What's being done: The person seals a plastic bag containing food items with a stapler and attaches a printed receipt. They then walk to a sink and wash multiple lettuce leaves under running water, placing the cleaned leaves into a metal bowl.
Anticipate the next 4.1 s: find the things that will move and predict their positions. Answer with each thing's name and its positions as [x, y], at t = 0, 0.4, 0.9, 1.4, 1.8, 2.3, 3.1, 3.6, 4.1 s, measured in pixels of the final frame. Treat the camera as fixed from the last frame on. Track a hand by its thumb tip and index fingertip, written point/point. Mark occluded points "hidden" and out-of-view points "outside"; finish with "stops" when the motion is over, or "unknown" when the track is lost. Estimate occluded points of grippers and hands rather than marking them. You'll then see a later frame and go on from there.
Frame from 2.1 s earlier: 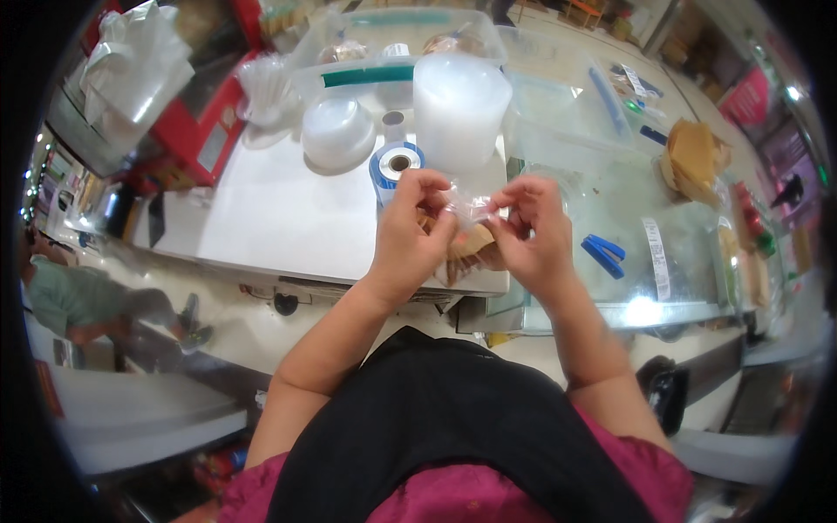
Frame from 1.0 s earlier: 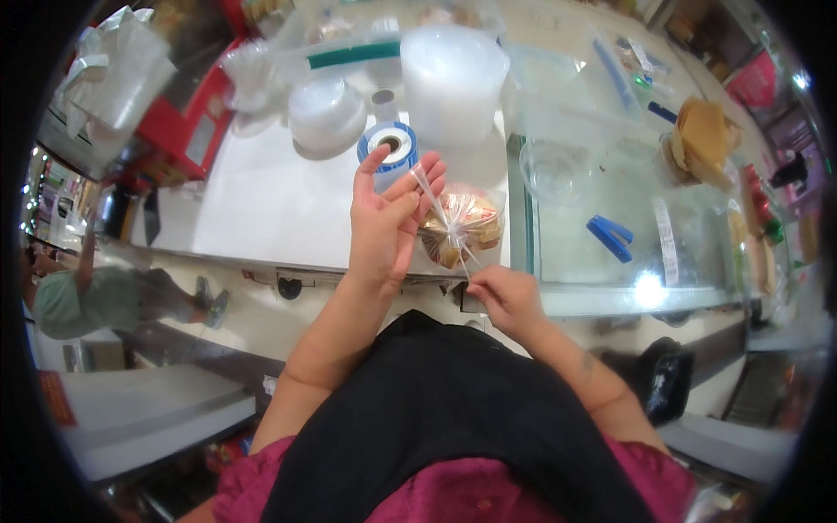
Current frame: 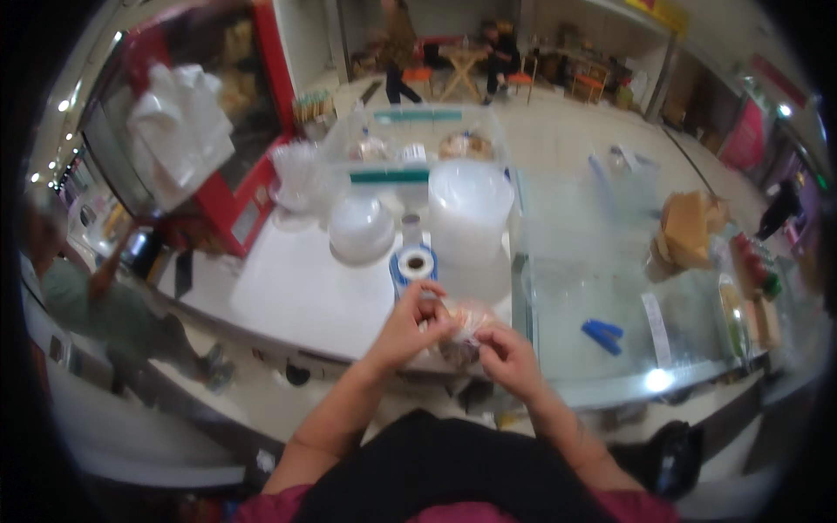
blue sealing sticker strip: hidden hidden hidden hidden hidden [403, 285] [404, 297] [408, 289] [539, 324]
left hand: [451, 323]/[443, 297] [416, 293]/[405, 290] [421, 323]/[428, 304] [387, 280]/[395, 266] [380, 275]/[388, 262] [386, 287]/[385, 281] [391, 291]/[393, 289] [384, 282]/[383, 277] [447, 343]/[446, 316]
right hand: [482, 346]/[476, 339] [503, 385]/[494, 381] [524, 360]/[524, 339] [453, 345]/[437, 331] [417, 294]/[407, 283] [426, 285]/[424, 282] [402, 295]/[410, 296] [436, 280]/[441, 279] [563, 315]/[561, 309]

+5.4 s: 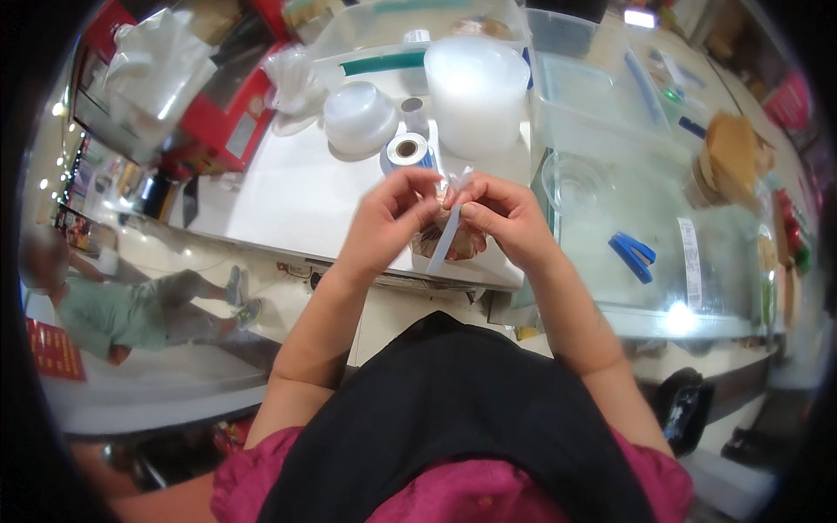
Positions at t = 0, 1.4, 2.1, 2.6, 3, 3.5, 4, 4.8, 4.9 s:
clear plastic bag of wrapped food: [451, 229] [461, 207] [470, 212] [477, 216] [481, 223] [455, 227] [459, 225] [467, 219] [467, 219]
blue sealing sticker strip: [446, 235] [456, 239] [461, 242] [465, 240] [469, 223] [451, 223] [453, 222] [461, 219] [463, 220]
left hand: [437, 204]/[437, 181] [438, 254]/[441, 265] [440, 250]/[450, 253] [440, 236]/[447, 235] [445, 221]/[444, 215] [438, 226]/[434, 217] [432, 209]/[439, 209] [451, 214]/[447, 215] [456, 221]/[450, 223]
right hand: [465, 208]/[459, 211] [492, 239]/[485, 237] [492, 241]/[485, 241] [490, 245]/[485, 242] [483, 229]/[489, 199] [467, 219]/[470, 216] [470, 221]/[473, 217] [475, 215]/[484, 215] [474, 214]/[482, 214]

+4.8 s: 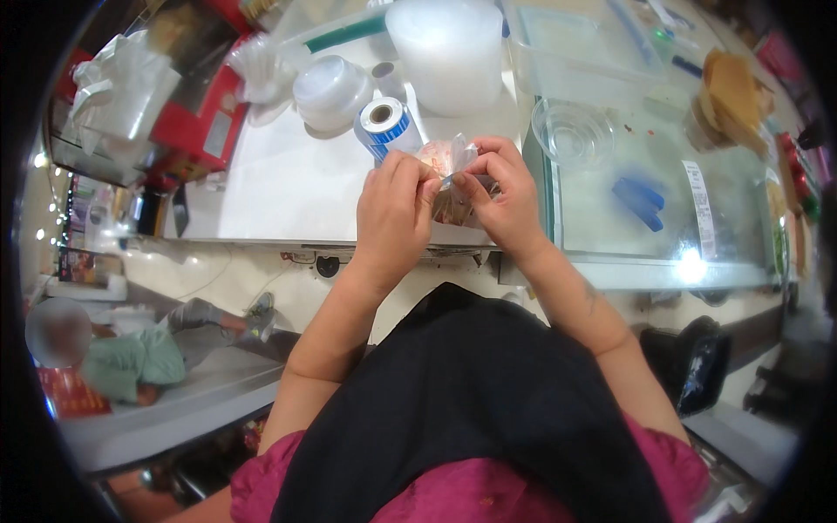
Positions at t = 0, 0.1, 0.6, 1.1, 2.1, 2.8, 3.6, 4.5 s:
white printed receipt: [700, 209] [700, 209] [700, 209] [700, 209] [693, 186] [189, 242] [115, 194] [126, 254]
left hand: [433, 178]/[430, 179] [440, 185]/[434, 188] [429, 176]/[433, 173] [448, 182]/[441, 177] [435, 187]/[426, 171] [219, 298]/[220, 294] [209, 394]/[211, 389] [162, 343]/[166, 338]
right hand: [461, 176]/[471, 174] [459, 174]/[468, 173] [462, 176]/[467, 179] [476, 169]/[464, 172] [693, 171]/[686, 164] [191, 241]/[198, 239] [123, 211]/[128, 209] [137, 268]/[139, 266]

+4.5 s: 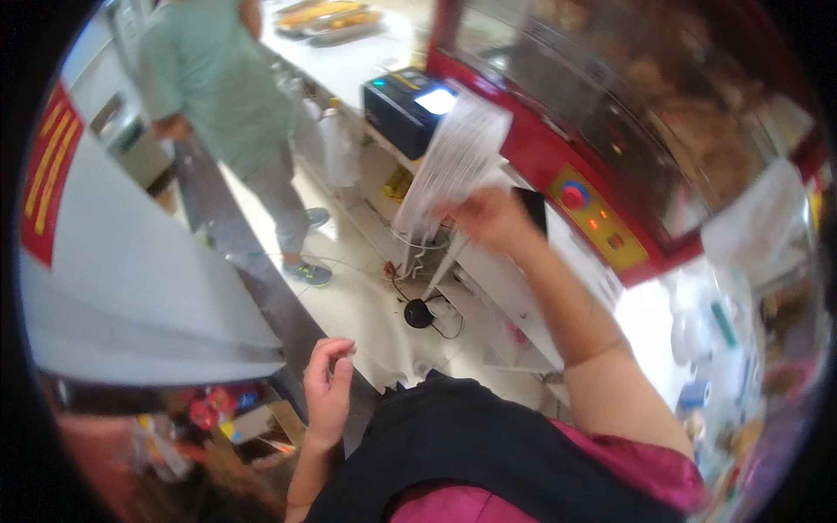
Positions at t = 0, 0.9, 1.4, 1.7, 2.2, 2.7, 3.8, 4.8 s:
clear plastic bag of wrapped food: [693, 426] [686, 430] [673, 425] [672, 429] [672, 428] [670, 428] outside hidden
blue sealing sticker strip: hidden hidden [648, 397] [649, 397] hidden hidden outside outside
white printed receipt: [452, 167] [686, 477] [702, 455] [704, 453] [709, 456] [707, 457] outside hidden
left hand: [351, 361]/[354, 350] [689, 444]/[705, 432] [696, 432]/[697, 428] [693, 438]/[697, 431] [690, 434]/[696, 427] [687, 434]/[701, 420] outside unknown
right hand: [437, 210]/[429, 203] [672, 471]/[672, 469] [689, 444]/[686, 444] [690, 441]/[688, 443] [692, 440]/[695, 437] [691, 438]/[698, 432] outside unknown

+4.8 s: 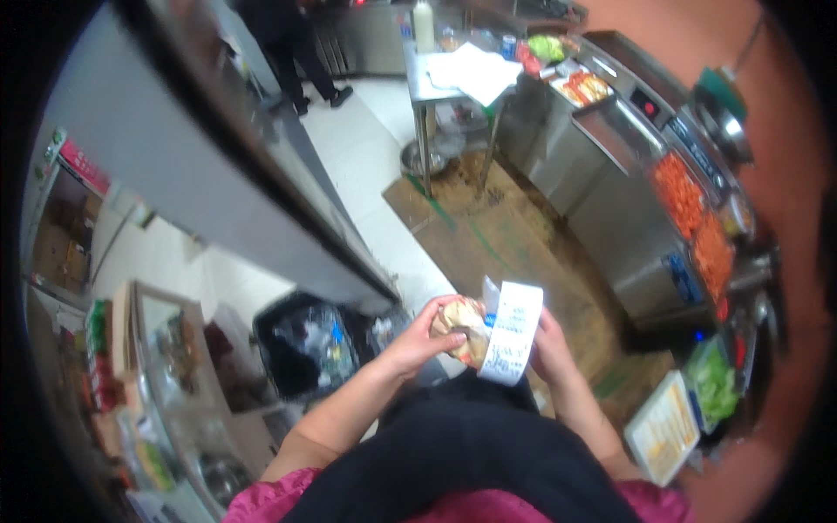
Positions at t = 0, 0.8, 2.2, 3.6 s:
clear plastic bag of wrapped food: [464, 329] [338, 120] [177, 85] [146, 128]
blue sealing sticker strip: [489, 320] [335, 149] hidden [141, 130]
white printed receipt: [511, 333] [337, 116] [174, 82] hidden
left hand: [461, 336]/[459, 300] [319, 110]/[335, 100] [177, 107]/[185, 103] [178, 137]/[172, 140]
right hand: [524, 314]/[514, 304] [364, 116]/[358, 113] [169, 75]/[169, 76] [134, 124]/[136, 124]

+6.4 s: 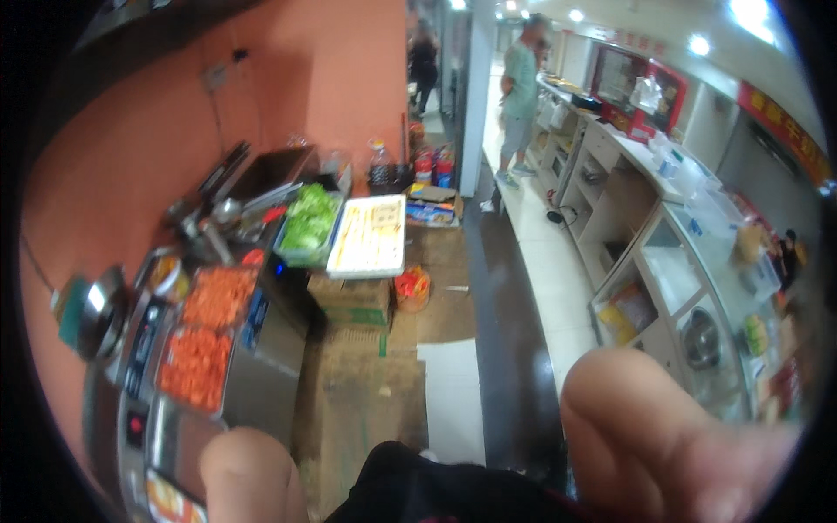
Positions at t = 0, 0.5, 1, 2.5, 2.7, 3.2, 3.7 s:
left hand: outside [428, 276]/[437, 270] [465, 237]/[466, 239] [470, 74]/[460, 77] [467, 83]/[461, 89] [470, 105]/[469, 113] [474, 103]/[473, 110]

